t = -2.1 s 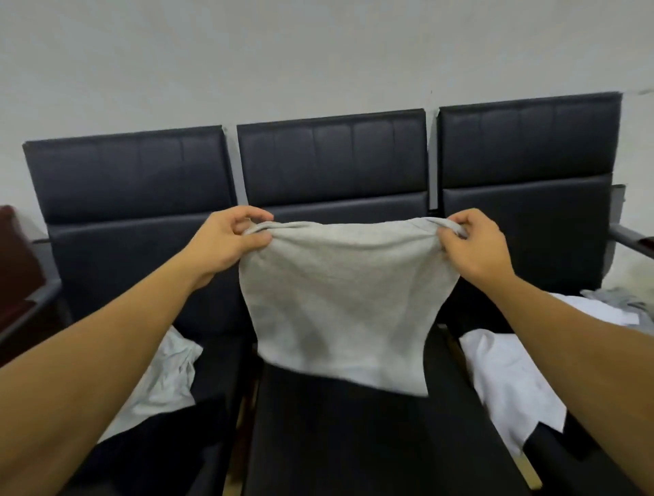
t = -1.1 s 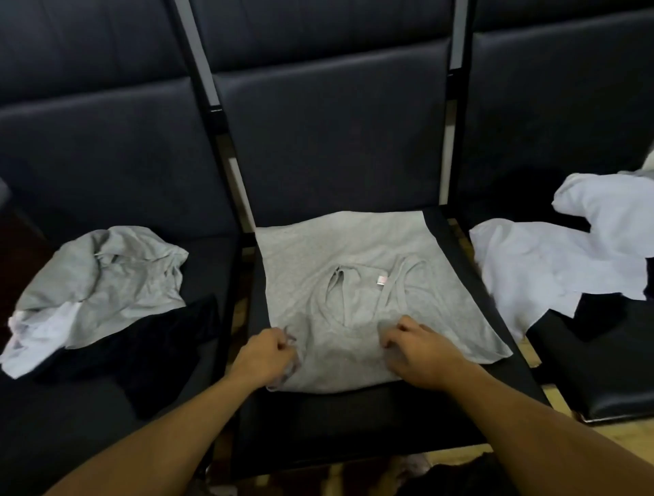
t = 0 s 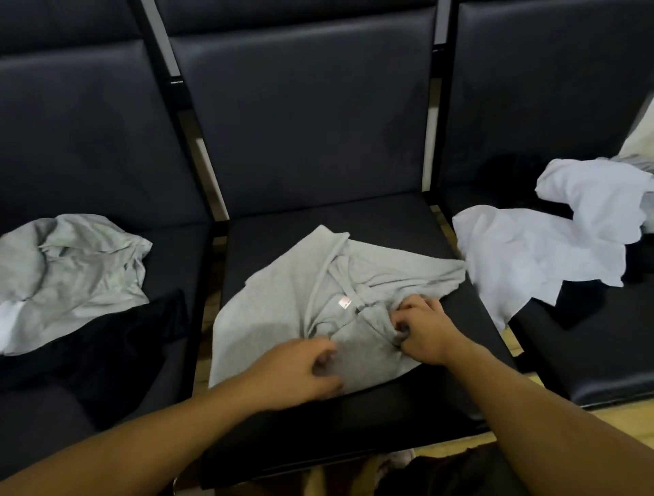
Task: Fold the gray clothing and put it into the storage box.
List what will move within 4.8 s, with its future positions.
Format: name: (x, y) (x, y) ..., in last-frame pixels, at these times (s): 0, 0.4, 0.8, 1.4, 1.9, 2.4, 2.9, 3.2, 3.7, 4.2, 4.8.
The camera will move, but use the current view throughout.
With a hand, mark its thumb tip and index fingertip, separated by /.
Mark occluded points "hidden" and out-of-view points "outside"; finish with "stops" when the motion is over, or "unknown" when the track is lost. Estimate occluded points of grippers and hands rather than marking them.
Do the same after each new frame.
gray tank top: (332, 312) (329, 318) (331, 310) (337, 328) (326, 321) (329, 318) (320, 323) (318, 316) (318, 315) (323, 309) (347, 302)
left hand: (345, 384)/(339, 356) (288, 407)/(280, 371) (265, 362)/(275, 355) (226, 368)/(222, 362) (246, 331)/(224, 317) (259, 309)/(251, 298) (244, 308)/(246, 310) (245, 294)/(237, 291) (229, 297)/(204, 303) (229, 347)/(199, 359) (269, 267)/(269, 265)
right hand: (401, 344)/(403, 340) (390, 326)/(403, 307) (388, 325)/(394, 317) (428, 301)/(416, 301) (409, 285)/(422, 264) (412, 286)/(419, 264) (412, 286)/(418, 265) (411, 285)/(418, 264) (412, 284)/(419, 264) (414, 283)/(422, 261) (371, 308)/(370, 286)

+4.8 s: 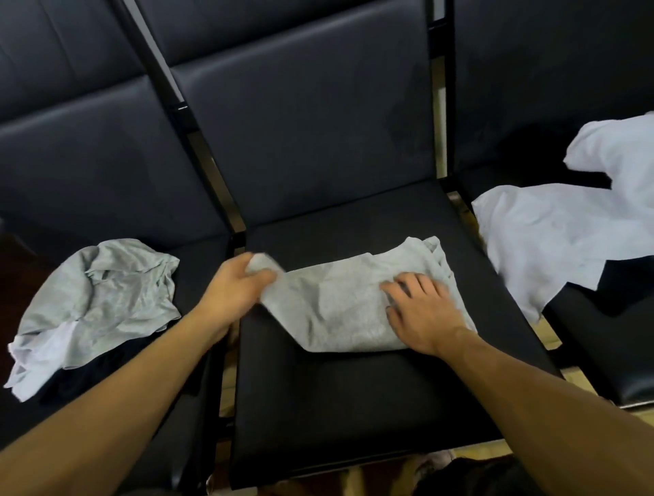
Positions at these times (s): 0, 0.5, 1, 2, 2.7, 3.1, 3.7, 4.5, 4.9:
gray tank top: (358, 302) (373, 296) (353, 332) (355, 320) (353, 323) (274, 303) outside outside outside
left hand: (275, 274)/(275, 272) (360, 350)/(355, 313) (325, 325)/(311, 280) (324, 295)/(295, 257) (320, 322)/(326, 289) (193, 367)/(196, 283) unknown
right hand: (385, 306)/(383, 283) (383, 311)/(382, 271) (368, 294)/(382, 317) (376, 290)/(391, 255) (370, 309)/(363, 291) (282, 348)/(290, 249) outside outside outside

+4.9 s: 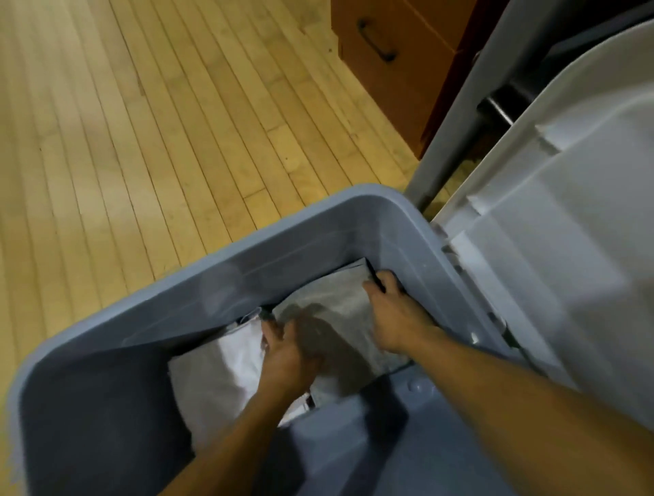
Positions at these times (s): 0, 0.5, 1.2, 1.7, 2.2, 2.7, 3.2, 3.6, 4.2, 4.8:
gray tank top: (335, 332) (346, 319) (346, 319) hidden hidden hidden hidden hidden hidden hidden
left hand: (324, 354)/(302, 314) (395, 273)/(375, 306) unknown
right hand: (386, 327)/(371, 281) (452, 266)/(436, 280) unknown

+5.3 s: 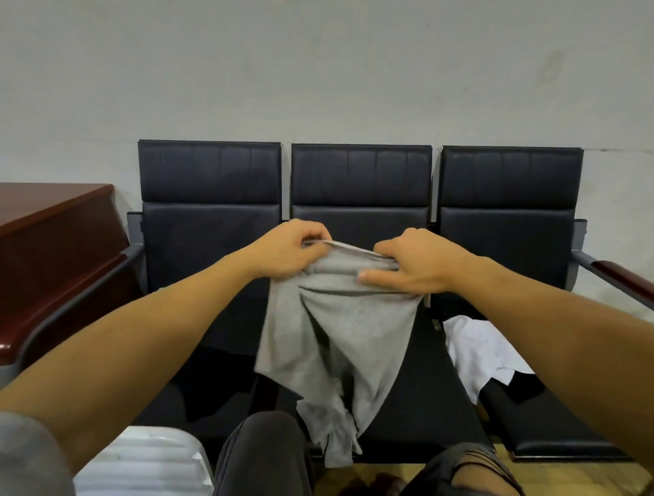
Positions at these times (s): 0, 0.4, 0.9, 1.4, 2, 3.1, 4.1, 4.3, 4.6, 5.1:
gray tank top: (342, 332) (357, 339) (376, 335) (364, 239) (372, 374) (364, 298) (365, 353) (365, 351) (383, 340) (384, 352)
left hand: (327, 247)/(329, 257) (274, 282)/(276, 285) (343, 249)/(357, 246) (282, 167)/(297, 164) (327, 377)/(311, 381) (311, 239)/(309, 242) (309, 394)/(299, 388) (307, 379)/(303, 380) (360, 359)/(368, 357) (353, 365)/(355, 355)
right hand: (358, 276)/(389, 273) (452, 247)/(443, 240) (402, 266)/(395, 269) (455, 191)/(451, 183) (425, 394)/(427, 386) (430, 255)/(430, 253) (377, 403)/(370, 387) (375, 401)/(372, 390) (359, 400)/(369, 386) (383, 384)/(391, 388)

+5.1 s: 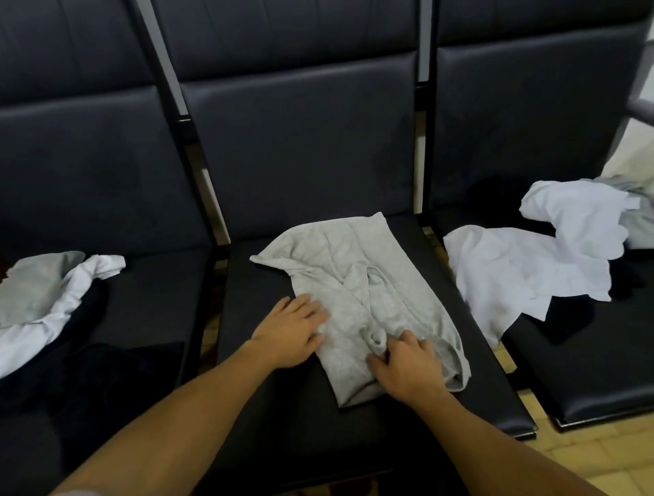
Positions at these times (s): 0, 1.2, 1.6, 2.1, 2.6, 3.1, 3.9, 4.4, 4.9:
gray tank top: (368, 302) (337, 328) (328, 345) (331, 325) (329, 329) (333, 328) (257, 340) (287, 307) (310, 320)
left hand: (324, 330)/(327, 310) (223, 359)/(229, 368) (247, 326)/(252, 331) (247, 304)/(239, 285) (313, 359)/(303, 308) (340, 379)/(316, 325) (341, 391)/(313, 377) (328, 361)/(325, 353) (301, 316)/(292, 296)
right hand: (370, 353)/(382, 350) (391, 333)/(396, 331) (399, 303)/(393, 301) (414, 294)/(422, 281) (390, 322)/(392, 290) (401, 329)/(434, 299) (281, 295)/(265, 284) (296, 327)/(300, 318) (328, 321)/(331, 285)

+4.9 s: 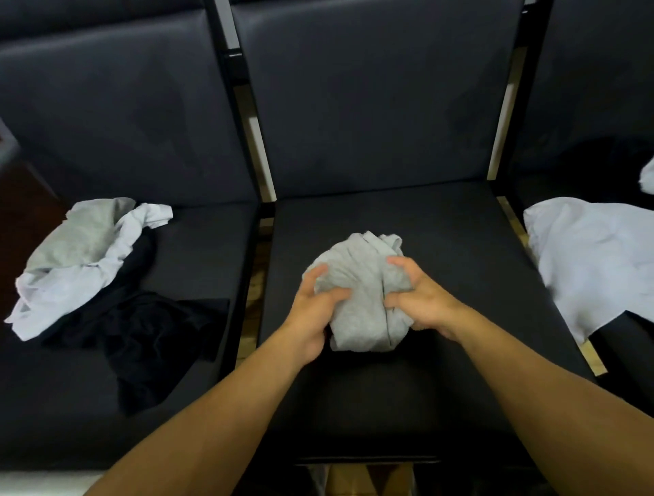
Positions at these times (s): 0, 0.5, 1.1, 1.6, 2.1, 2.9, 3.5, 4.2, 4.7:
gray tank top: (363, 294) (364, 296) outside outside outside outside outside hidden hidden
left hand: (352, 288)/(343, 265) (336, 283)/(340, 256) (3, 412)/(8, 197) outside outside outside outside outside (141, 337)/(140, 297)
right hand: (381, 296)/(386, 257) (395, 294)/(382, 256) (319, 450)/(294, 195) (131, 442)/(108, 200) outside outside outside outside (179, 333)/(180, 318)

